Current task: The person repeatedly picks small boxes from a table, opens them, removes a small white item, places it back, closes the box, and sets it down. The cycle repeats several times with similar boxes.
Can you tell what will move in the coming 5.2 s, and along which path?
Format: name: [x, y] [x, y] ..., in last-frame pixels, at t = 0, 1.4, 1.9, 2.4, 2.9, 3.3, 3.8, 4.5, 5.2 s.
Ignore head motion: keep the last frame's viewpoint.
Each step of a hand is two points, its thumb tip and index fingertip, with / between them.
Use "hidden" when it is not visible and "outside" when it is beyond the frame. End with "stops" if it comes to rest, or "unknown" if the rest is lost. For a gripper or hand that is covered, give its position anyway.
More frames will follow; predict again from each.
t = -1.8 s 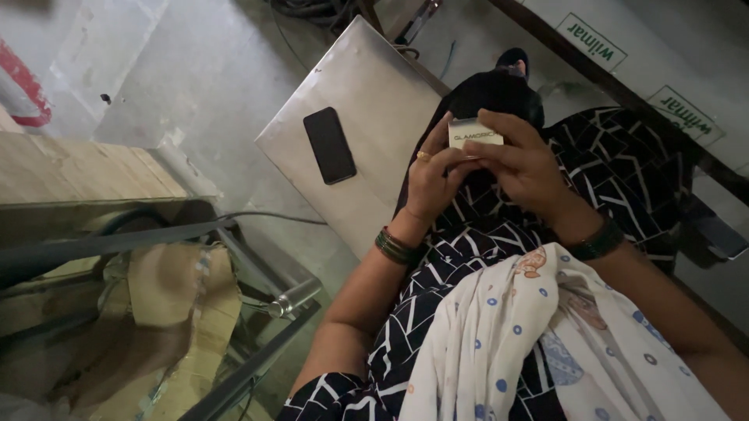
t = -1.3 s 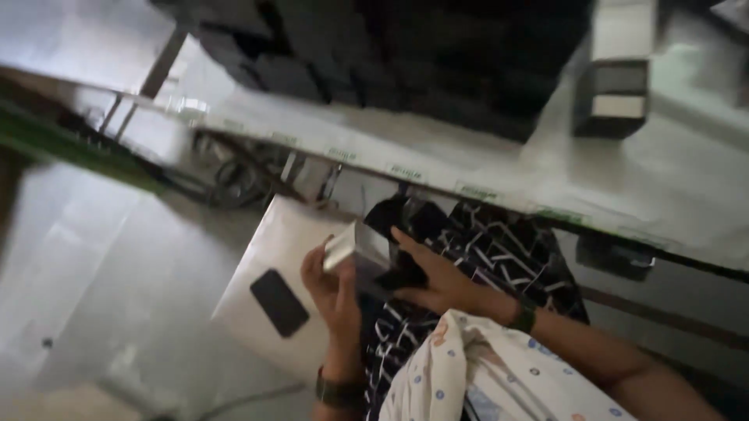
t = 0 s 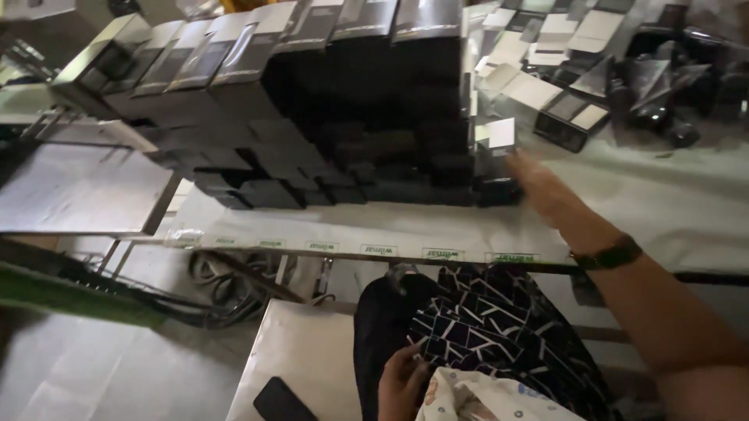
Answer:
black and white Glamorich box: [496, 160] [486, 189] [486, 189] [486, 189] [486, 189] [486, 189] hidden hidden hidden
black and white Glamorich box: [564, 116] [390, 295] [355, 323] [329, 374] [357, 334] [351, 335] [343, 371] [372, 370] [374, 367]
black tube in clear plastic wrap: hidden hidden hidden hidden [528, 223] [521, 229] [489, 314] [393, 354] [389, 358]
left hand: [422, 367]/[415, 349] [408, 370]/[383, 331] [371, 358]/[366, 339] [334, 377]/[341, 357] [331, 365]/[345, 343] [342, 354]/[352, 333] [334, 362]/[349, 340] [341, 358]/[354, 342] [345, 353]/[356, 340]
right hand: [516, 161]/[512, 155] [617, 138]/[623, 119] unknown

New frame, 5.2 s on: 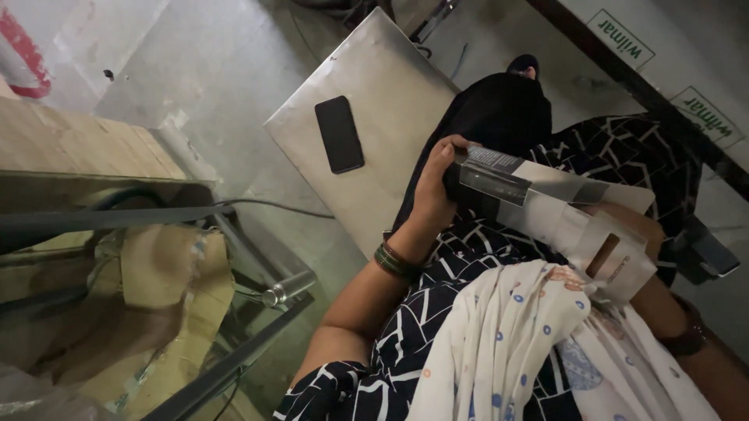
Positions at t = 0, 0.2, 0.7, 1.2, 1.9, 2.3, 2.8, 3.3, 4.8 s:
black and white Glamorich box: [541, 205] [540, 204] [547, 207] [544, 207] [554, 208] [553, 178] [503, 159] [507, 158] [499, 161]
black tube in clear plastic wrap: [506, 187] [503, 187] [510, 189] [506, 192] [520, 196] hidden hidden hidden hidden
left hand: [448, 146]/[466, 140] [447, 147]/[465, 141] [450, 149]/[475, 147] [445, 149]/[468, 146] [462, 164]/[479, 157] [496, 204]/[489, 155] [483, 186]/[478, 130] [532, 174]/[529, 156] [475, 163]/[474, 144]
right hand: [540, 219]/[541, 202] [543, 222]/[544, 206] [546, 234]/[549, 217] [543, 236]/[549, 219] [540, 237]/[549, 217] [552, 197]/[565, 178] [556, 144]/[544, 125] [544, 169]/[545, 158] [521, 171]/[529, 160]

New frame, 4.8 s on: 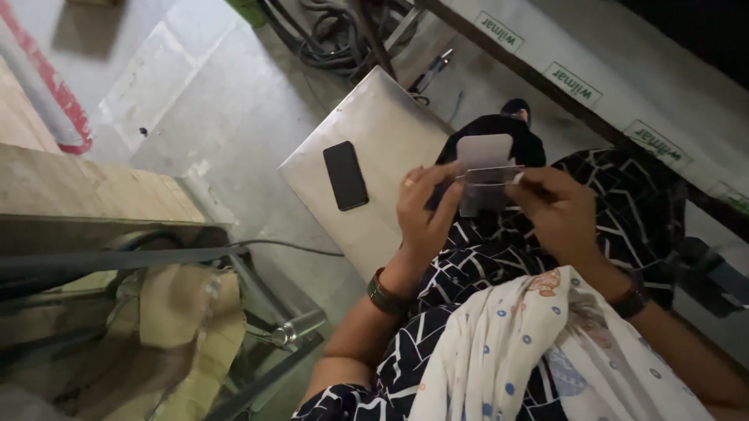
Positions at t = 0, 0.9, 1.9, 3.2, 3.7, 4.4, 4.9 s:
black and white Glamorich box: [486, 181] [481, 183] [491, 185] [487, 174] [501, 161] [494, 174] [490, 169]
left hand: [461, 185]/[458, 168] [454, 194]/[458, 180] [475, 188]/[486, 183] [470, 191]/[459, 168] [483, 198]/[478, 178] [479, 200]/[483, 177] [487, 211]/[478, 178]
right hand: [510, 189]/[516, 178] [509, 200]/[510, 195] [522, 194]/[513, 183] [508, 184]/[510, 168] [518, 173]/[531, 161] [520, 189]/[524, 178] [505, 194]/[498, 176]

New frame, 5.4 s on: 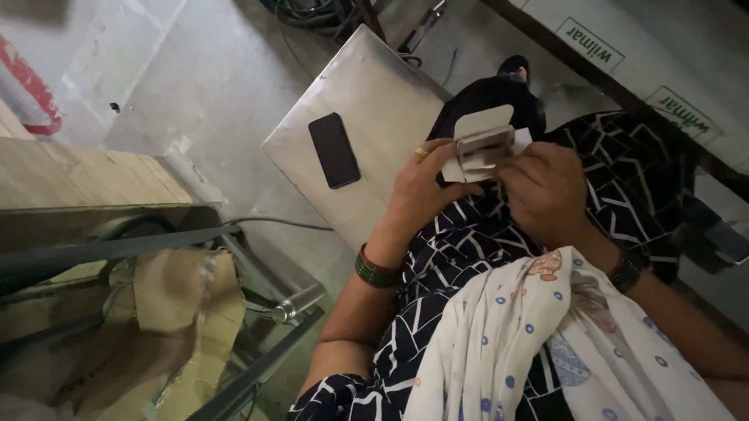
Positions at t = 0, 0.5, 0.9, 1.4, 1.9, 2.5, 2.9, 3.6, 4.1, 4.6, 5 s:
left hand: [478, 188]/[461, 145] [480, 181]/[458, 138] [475, 173]/[463, 146] [466, 161]/[459, 148] [462, 151]/[456, 143] [463, 149]/[461, 133] [459, 149]/[458, 141] [477, 157]/[485, 140] [468, 157]/[471, 151] [464, 146]/[463, 139] [464, 144]/[456, 129]
right hand: [510, 178]/[498, 171] [509, 173]/[496, 161] [496, 170]/[489, 146] [481, 165]/[480, 146] [483, 168]/[485, 152] [497, 155]/[497, 130] [508, 153]/[492, 143] [506, 152]/[491, 131] [501, 150]/[488, 137] [501, 147]/[486, 136] [495, 137]/[513, 126]

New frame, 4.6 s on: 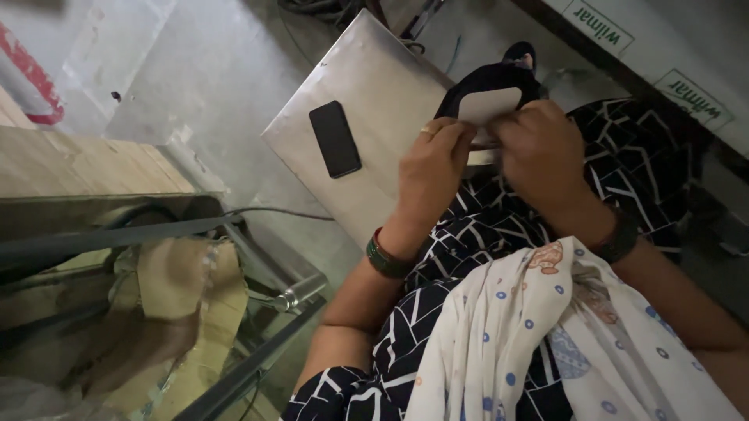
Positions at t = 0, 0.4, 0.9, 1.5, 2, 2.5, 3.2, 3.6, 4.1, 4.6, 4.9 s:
black and white Glamorich box: [486, 134] [489, 140] [492, 142] [492, 141] [493, 138] [484, 133] [485, 134] [477, 138] [472, 117] outside outside
left hand: [468, 135]/[468, 127] [468, 133]/[460, 117] [468, 135]/[464, 124] [469, 135]/[463, 123] [479, 151]/[446, 113] [481, 164]/[475, 137] [477, 158]/[450, 121] [474, 162]/[469, 148] [457, 129]/[444, 117] [504, 172]/[503, 137] [506, 177]/[511, 157]
right hand: [506, 135]/[491, 124] [500, 125]/[519, 114] [503, 127]/[511, 121] [506, 127]/[506, 118] [511, 121]/[514, 109] [509, 129]/[499, 106] [495, 152]/[492, 129] [491, 154]/[485, 144] [482, 175]/[515, 99] outside outside

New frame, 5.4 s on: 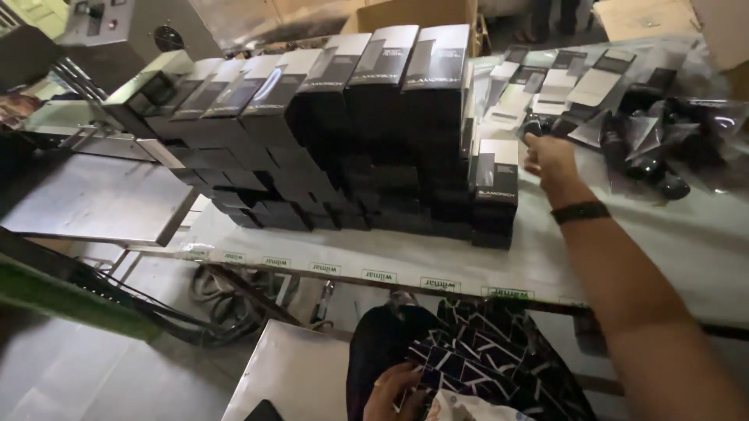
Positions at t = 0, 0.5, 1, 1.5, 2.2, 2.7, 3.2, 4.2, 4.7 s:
black and white Glamorich box: [524, 131] [528, 123] [569, 333] [386, 384] [388, 390] [387, 391] [396, 373] [399, 415] [402, 389]
black tube in clear plastic wrap: hidden hidden hidden [729, 150] [683, 138] [650, 208] [533, 318] [418, 395] hidden
left hand: [420, 392]/[415, 373] [419, 372]/[414, 355] outside/[398, 389] [413, 410]/[366, 363] [408, 420]/[368, 374] outside/[371, 384] [409, 413]/[386, 370] outside/[396, 392] [353, 393]/[340, 374]
right hand: [529, 136]/[532, 144] [564, 98]/[564, 101] [728, 322]/[709, 314] [560, 221]/[563, 204] [684, 145]/[688, 124] [722, 180]/[634, 179] [524, 286]/[523, 287] [455, 382]/[450, 372] [467, 388]/[461, 377]

